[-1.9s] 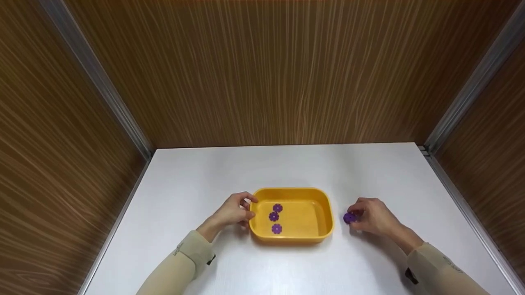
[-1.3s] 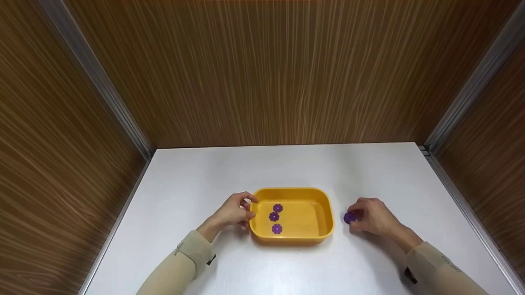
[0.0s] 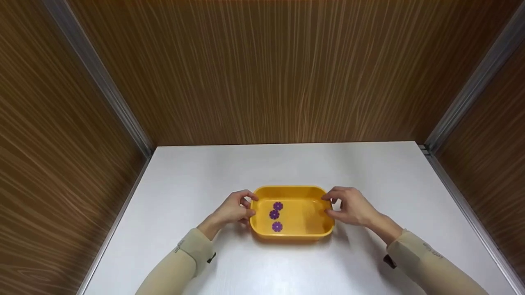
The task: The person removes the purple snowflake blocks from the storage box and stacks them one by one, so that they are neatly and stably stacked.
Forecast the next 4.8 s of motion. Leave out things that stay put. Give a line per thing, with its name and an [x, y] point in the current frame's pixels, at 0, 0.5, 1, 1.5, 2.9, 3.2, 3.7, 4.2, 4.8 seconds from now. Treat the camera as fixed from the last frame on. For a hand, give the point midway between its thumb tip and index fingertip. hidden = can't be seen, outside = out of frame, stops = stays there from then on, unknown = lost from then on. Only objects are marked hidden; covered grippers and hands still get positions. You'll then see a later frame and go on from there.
right hand: [329, 203] [310, 205] [294, 211] [284, 221] [280, 226] [282, 225] [283, 222] [279, 221] [279, 223]

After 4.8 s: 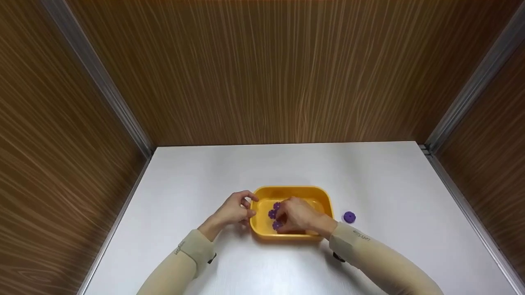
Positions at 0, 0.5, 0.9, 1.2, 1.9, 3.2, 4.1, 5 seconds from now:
purple snowflake block: [276, 225] [277, 226] [281, 223] [284, 222] [270, 226] [276, 221] [326, 202] [349, 212]
right hand: [279, 224] [280, 226] [284, 224] [286, 224] [274, 225] [284, 219] [332, 196] [354, 207]

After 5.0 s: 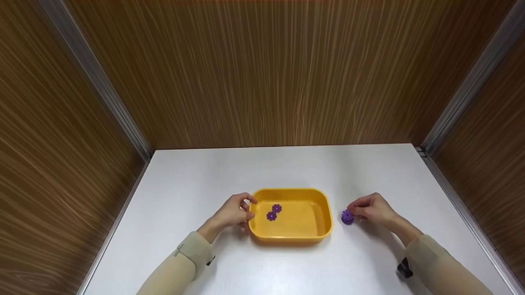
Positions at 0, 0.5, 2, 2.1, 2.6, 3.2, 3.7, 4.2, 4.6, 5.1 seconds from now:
purple snowflake block: [276, 208] [276, 208] [276, 208] [276, 208] [276, 208] [276, 208] [279, 212] [282, 217] stops
right hand: [352, 208] [353, 210] [324, 199] [318, 200] [293, 202] [282, 209] [283, 213] [283, 216] stops

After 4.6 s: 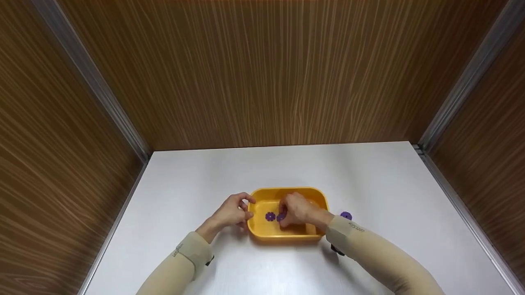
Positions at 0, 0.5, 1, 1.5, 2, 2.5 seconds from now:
purple snowflake block: [281, 216] [284, 215] [294, 210] [311, 203] [330, 200] [343, 210]
right hand: [284, 219] [285, 215] [296, 210] [313, 204] [332, 200] [345, 209]

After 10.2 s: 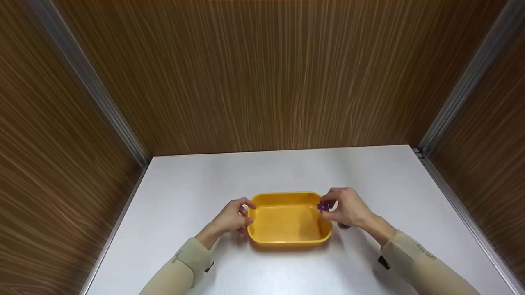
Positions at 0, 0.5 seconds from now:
purple snowflake block: [323, 206] [335, 208]
right hand: [324, 207] [335, 206]

